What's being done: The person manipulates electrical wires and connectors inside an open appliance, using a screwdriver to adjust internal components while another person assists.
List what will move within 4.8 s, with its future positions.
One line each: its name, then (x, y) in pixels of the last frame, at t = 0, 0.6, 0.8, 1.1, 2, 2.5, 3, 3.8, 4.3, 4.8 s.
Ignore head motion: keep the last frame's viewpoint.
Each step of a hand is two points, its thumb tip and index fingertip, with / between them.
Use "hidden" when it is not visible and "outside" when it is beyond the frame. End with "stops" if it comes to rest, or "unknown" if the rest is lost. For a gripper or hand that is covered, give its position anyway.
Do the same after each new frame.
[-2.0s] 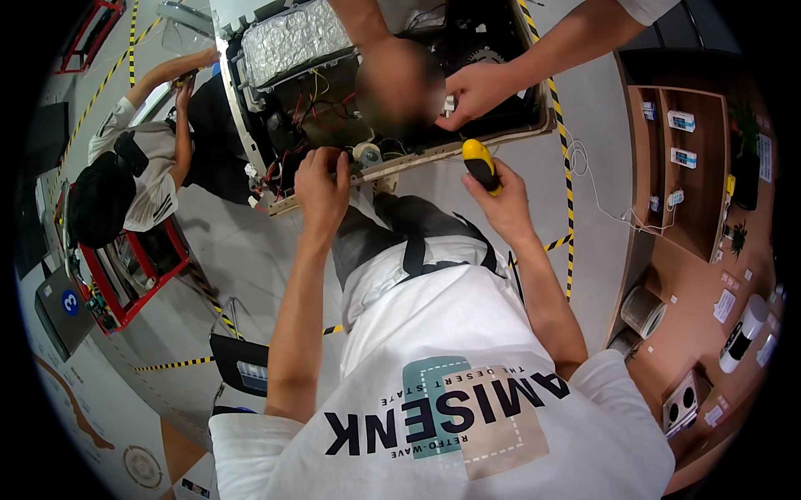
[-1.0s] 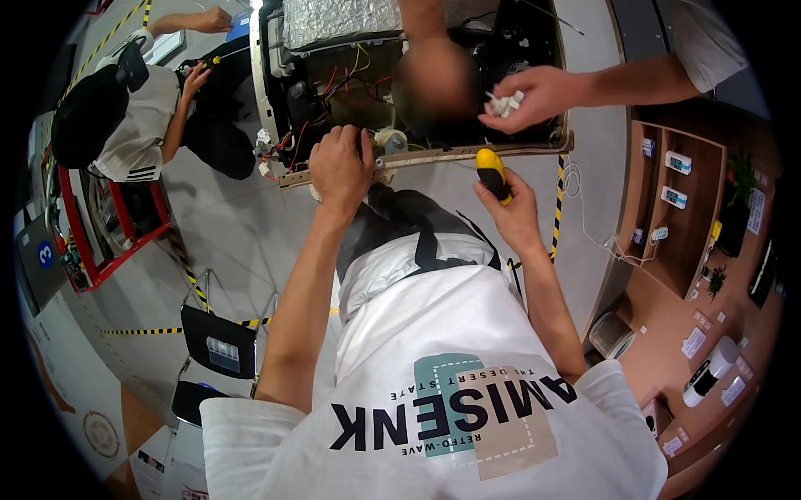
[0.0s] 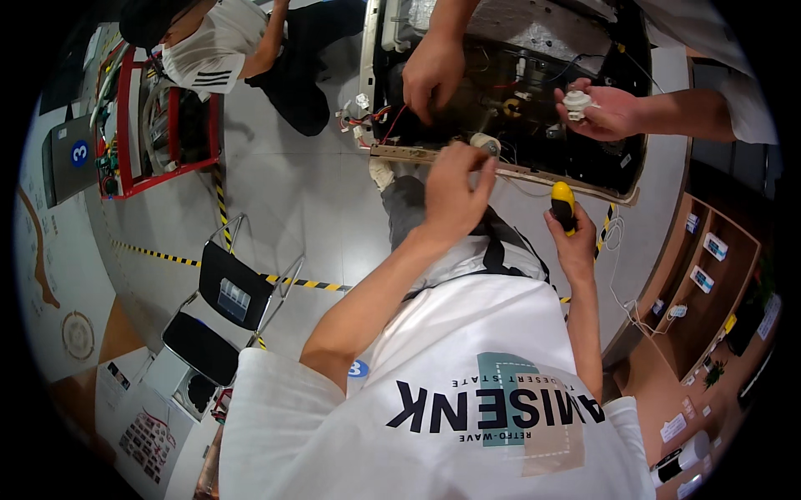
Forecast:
yellow and black screwdriver: (564, 209) (557, 206) (557, 207) (557, 206) (546, 208) stops
left hand: (487, 163)/(482, 159) (386, 130)/(377, 129) (391, 136)/(384, 144) (396, 132)/(388, 140) (389, 97)/(389, 110) (398, 106)/(389, 121) stops
right hand: (546, 214)/(556, 213) (540, 213)/(550, 211) (541, 214)/(550, 211) (540, 215)/(550, 208) (532, 215)/(543, 208) stops

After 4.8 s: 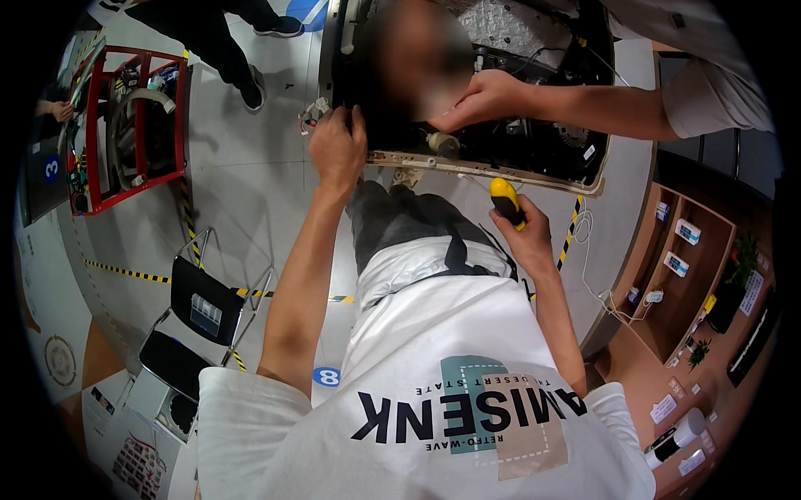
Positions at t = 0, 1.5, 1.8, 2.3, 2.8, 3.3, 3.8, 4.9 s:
yellow and black screwdriver: (508, 204) (487, 222) (469, 238) (460, 256) (538, 253) (501, 148) (507, 153) (516, 159)
white plastic switch component: hidden (417, 143) (341, 112) (318, 140) (309, 119) stops
left hand: (357, 108)/(349, 120) (423, 161)/(416, 131) (336, 122)/(346, 103) (293, 137)/(311, 137) (340, 129)/(341, 124) (421, 140)/(416, 157) (422, 156)/(428, 167) (422, 152)/(425, 162)
right hand: (491, 214)/(503, 209) (469, 231)/(483, 232) (451, 246)/(466, 247) (441, 263)/(458, 262) (504, 240)/(514, 250) (494, 158)/(503, 158) (499, 155)/(509, 161) (503, 162)/(513, 163)

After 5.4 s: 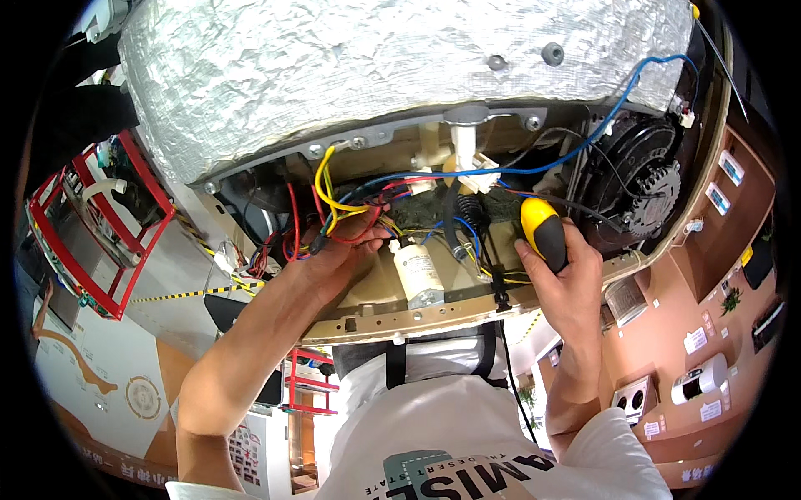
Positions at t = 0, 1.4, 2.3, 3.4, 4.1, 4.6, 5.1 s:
yellow and black screwdriver: (544, 235) (626, 274) (631, 272) (635, 265) (648, 265) (647, 269) (647, 284)
left hand: (373, 206)/(376, 203) (475, 276)/(490, 268) (393, 219)/(399, 240) (425, 217)/(435, 232) (432, 207)/(435, 223) (432, 213)/(437, 227) (423, 225)/(429, 241)
right hand: (524, 244)/(539, 236) (594, 258)/(598, 252) (610, 253)/(610, 247) (622, 241)/(623, 239) (637, 233)/(638, 228) (630, 243)/(633, 240) (628, 258)/(640, 253)

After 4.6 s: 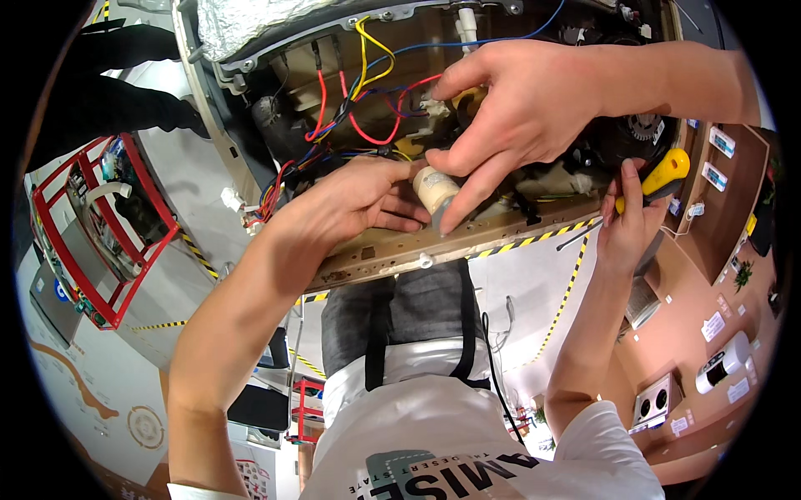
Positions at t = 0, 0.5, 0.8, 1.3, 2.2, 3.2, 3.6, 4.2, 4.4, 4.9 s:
yellow and black screwdriver: (648, 187) (658, 210) (659, 217) (658, 215) (656, 211) (604, 68) (552, 52) (669, 172) (604, 225) (399, 199)
left hand: (421, 165)/(429, 183) (413, 174)/(421, 193) (413, 174)/(424, 191) (432, 177)/(444, 189) (441, 172)/(424, 195) (442, 165)/(448, 198) (441, 163)/(455, 192) (426, 168)/(429, 203) (402, 172)/(379, 193) (375, 303)/(378, 336)
right hand: (623, 164)/(626, 164) (626, 181)/(637, 175) (622, 184)/(631, 176) (622, 182)/(628, 179) (627, 183)/(630, 175) outside outside (724, 131)/(716, 57) (635, 204)/(666, 148) outside

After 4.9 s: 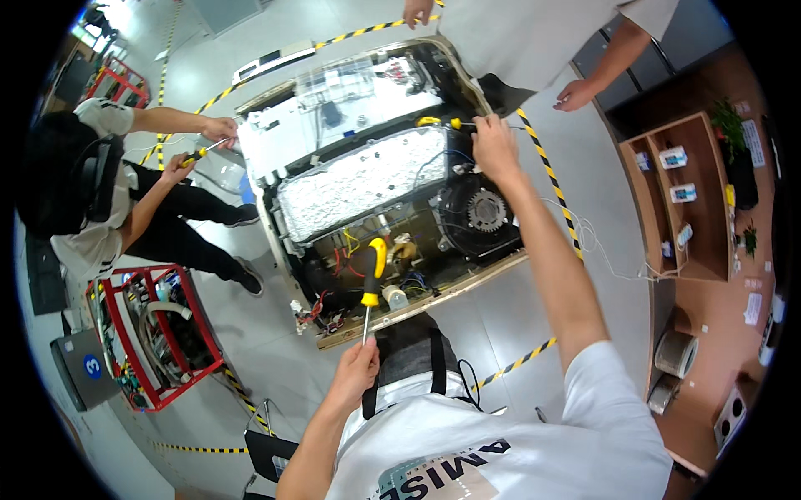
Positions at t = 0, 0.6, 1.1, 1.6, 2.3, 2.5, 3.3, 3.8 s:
yellow and black screwdriver: (373, 285) (340, 286) (393, 145) (433, 122) (424, 118) (422, 117) (422, 117) hidden
yellow and black screwdriver: (451, 124) (469, 114) (524, 231) (535, 231) (519, 219) (510, 223) (449, 254) (366, 235)
left hand: (372, 338)/(376, 359) (351, 336)/(360, 358) (370, 179)/(355, 198) (408, 139)/(391, 144) (388, 144)/(379, 136) (373, 154)/(363, 144) (446, 347)/(445, 344) (397, 298)/(400, 298)
right hand: (476, 134)/(477, 126) (501, 128)/(500, 123) (525, 257)/(521, 263) (531, 256)/(521, 256) (524, 242)/(514, 249) (516, 245)/(507, 253) (469, 251)/(455, 233) (354, 213)/(360, 182)

